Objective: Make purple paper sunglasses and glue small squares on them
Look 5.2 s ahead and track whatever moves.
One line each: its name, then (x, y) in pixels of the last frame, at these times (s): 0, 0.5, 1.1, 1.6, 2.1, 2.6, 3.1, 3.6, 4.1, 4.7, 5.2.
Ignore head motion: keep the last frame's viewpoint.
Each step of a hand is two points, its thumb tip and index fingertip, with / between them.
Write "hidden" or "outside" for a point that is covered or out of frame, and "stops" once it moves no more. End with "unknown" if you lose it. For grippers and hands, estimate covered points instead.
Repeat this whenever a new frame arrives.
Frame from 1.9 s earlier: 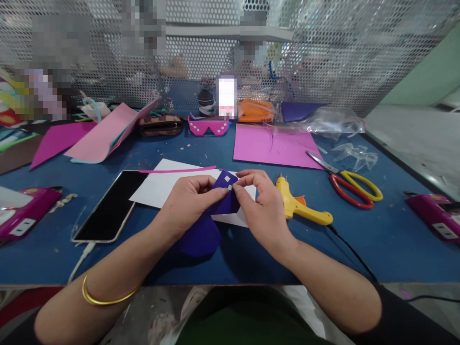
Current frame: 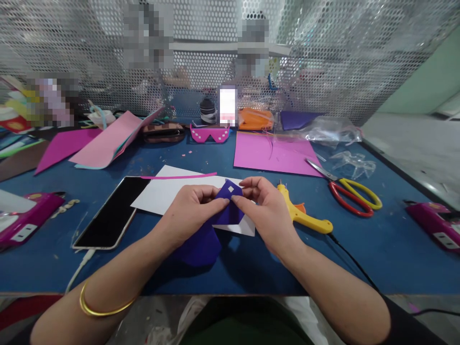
purple paper sunglasses cutout: (213, 222) (213, 222) (212, 218) (209, 209) stops
yellow hot glue gun: (293, 210) (293, 210) (293, 210) (286, 210) (319, 220) (275, 236) stops
small pale paper square: (231, 197) (233, 197) (233, 191) (224, 181) (222, 179) (224, 182) stops
left hand: (233, 200)/(232, 206) (233, 199)/(232, 204) (233, 201)/(230, 204) (225, 191)/(222, 191) (222, 193)/(222, 190) (224, 196)/(226, 196) stops
right hand: (233, 196)/(240, 185) (236, 193)/(242, 186) (244, 188)/(249, 180) (313, 224)/(295, 204) (294, 221)/(294, 213) (258, 238)/(260, 240) (254, 237)/(256, 238) (253, 238)/(260, 243) (252, 237)/(261, 243) (251, 238)/(264, 244) (254, 238)/(266, 247)

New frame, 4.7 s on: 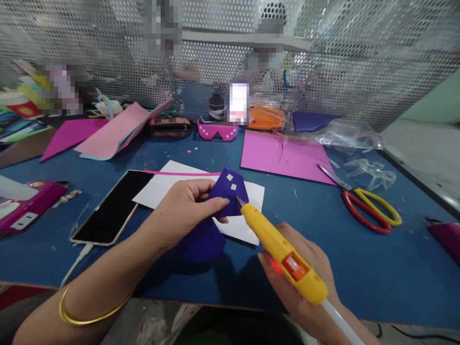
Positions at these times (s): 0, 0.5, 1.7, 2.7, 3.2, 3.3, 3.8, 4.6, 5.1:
purple paper sunglasses cutout: (214, 216) (214, 215) (215, 216) (214, 215) (217, 221) (218, 223) (211, 215) (191, 195) (191, 197)
yellow hot glue gun: (283, 251) (284, 251) (284, 254) (370, 268) (335, 252) (354, 251) (310, 215) (281, 237) (281, 237)
small pale paper square: (234, 186) (234, 187) (234, 188) (233, 186) (237, 194) (239, 196) (230, 187) (206, 162) (207, 163)
left hand: (233, 200)/(233, 201) (233, 200)/(233, 202) (234, 201)/(235, 201) (233, 200)/(231, 200) (240, 207)/(236, 207) (239, 209)/(236, 210) (230, 200)/(227, 201) (207, 178)/(203, 179) (208, 178)/(206, 182)
right hand: (258, 250)/(271, 257) (261, 251)/(273, 260) (261, 253)/(271, 256) (322, 268)/(299, 250) (289, 250)/(283, 238) (292, 251)/(284, 239) (295, 223)/(310, 220) (235, 191)/(230, 193) (230, 191)/(229, 192)

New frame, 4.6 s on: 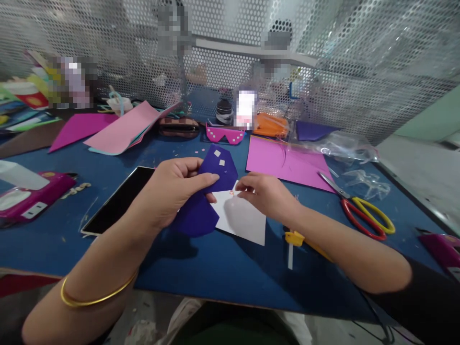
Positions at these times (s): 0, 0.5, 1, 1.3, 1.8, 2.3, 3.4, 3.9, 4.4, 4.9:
purple paper sunglasses cutout: (206, 193) (206, 194) (209, 196) (213, 200) (219, 203) (220, 204) (226, 214) (229, 215) (228, 211) (229, 217)
small pale paper square: (222, 162) (223, 164) (225, 166) (231, 173) (235, 176) (237, 178) (246, 188) (250, 190) (248, 190) (251, 196)
small pale paper square: (233, 193) hidden hidden hidden hidden hidden (258, 202) (259, 202) (258, 204) (250, 209)
left hand: (223, 177)/(217, 178) (224, 177)/(220, 181) (225, 180)/(222, 183) (231, 185)/(228, 187) (236, 189)/(231, 192) (237, 190)/(232, 193) (243, 200)/(244, 195) (241, 199)/(232, 182) (246, 208)/(248, 206) (246, 209)/(247, 215)
right hand: (242, 192)/(237, 194) (236, 192)/(235, 193) (242, 187)/(243, 184) (257, 191)/(256, 190) (262, 203)/(260, 200) (254, 210)/(248, 213) (260, 200)/(258, 203) (261, 201)/(258, 205) (262, 201)/(260, 206) (256, 208)/(255, 211)

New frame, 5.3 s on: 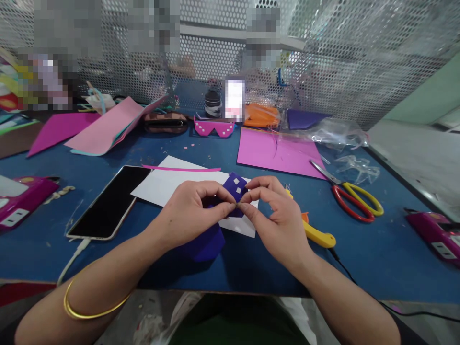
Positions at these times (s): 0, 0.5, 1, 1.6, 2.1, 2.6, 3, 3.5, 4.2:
small pale paper square: (238, 204) (237, 201) (237, 201) (248, 196) (243, 199) (242, 198) (242, 197) (243, 200) (244, 202)
left hand: (231, 204)/(236, 208) (232, 201)/(236, 205) (233, 202)/(235, 206) (232, 202)/(221, 194) (235, 206)/(233, 181) (237, 207)/(237, 188) (237, 206)/(236, 189) (237, 209)/(239, 190) (237, 210)/(239, 194)
right hand: (243, 202)/(242, 206) (249, 196)/(246, 198) (245, 200)/(243, 205) (254, 194)/(253, 202) (250, 197)/(248, 203) (250, 198)/(249, 202) (254, 197)/(255, 200) (243, 200)/(249, 185) (244, 200)/(246, 188)

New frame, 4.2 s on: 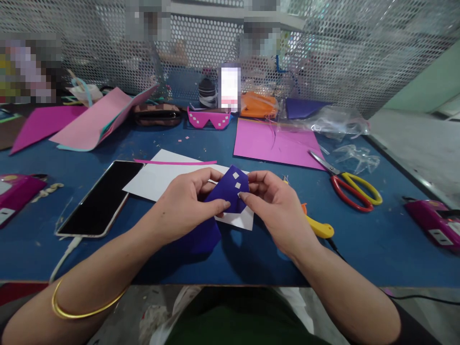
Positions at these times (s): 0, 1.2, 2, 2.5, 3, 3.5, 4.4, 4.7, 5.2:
small pale paper square: (237, 185) (237, 186) (237, 185) (234, 180) (233, 179) stops
small pale paper square: (239, 195) (239, 194) (239, 194) (237, 189) stops
left hand: (232, 203)/(234, 187) (232, 204)/(234, 189) (234, 202)/(235, 187) (232, 197)/(231, 179) (232, 196)/(230, 179) (231, 196)/(230, 177) (232, 197)/(231, 179) (231, 197)/(230, 179) (230, 194)/(228, 176)
right hand: (239, 192)/(242, 181) (240, 193)/(242, 181) (242, 191)/(243, 180) (241, 184)/(241, 194) (243, 189)/(240, 197) (245, 191)/(236, 194) (246, 193)/(236, 195) (243, 194)/(237, 195) (258, 178)/(251, 178)

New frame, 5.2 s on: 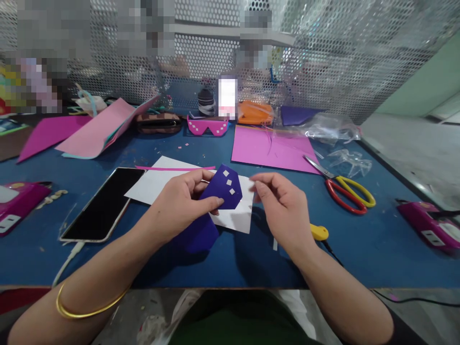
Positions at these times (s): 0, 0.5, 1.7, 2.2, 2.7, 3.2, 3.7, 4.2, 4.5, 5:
purple paper sunglasses cutout: (210, 212) (212, 215) (213, 196) (232, 165) (245, 161) (247, 168) (244, 161) (230, 164) (202, 145) (216, 162)
small pale paper square: (229, 182) (233, 187) (245, 176) (269, 159) (279, 157) (280, 162) (277, 161) (264, 170) (235, 145) (247, 168)
small pale paper square: (232, 191) (235, 196) (246, 186) (265, 169) (276, 167) (277, 170) (272, 170) (258, 177) (230, 154) (241, 176)
left hand: (228, 198)/(225, 181) (232, 204)/(232, 187) (187, 181)/(187, 188) (188, 190)/(179, 175) (219, 172)/(218, 154) (222, 181)/(220, 185) (210, 171)/(206, 170) (208, 171)/(204, 170) (180, 155)/(173, 157) (195, 165)/(188, 164)
right hand: (254, 183)/(247, 183) (234, 198)/(234, 183) (253, 181)/(252, 179) (276, 167)/(276, 163) (286, 164)/(284, 160) (284, 168)/(282, 166) (278, 169)/(279, 168) (248, 195)/(248, 205) (292, 214)/(288, 237) (308, 228)/(291, 201)

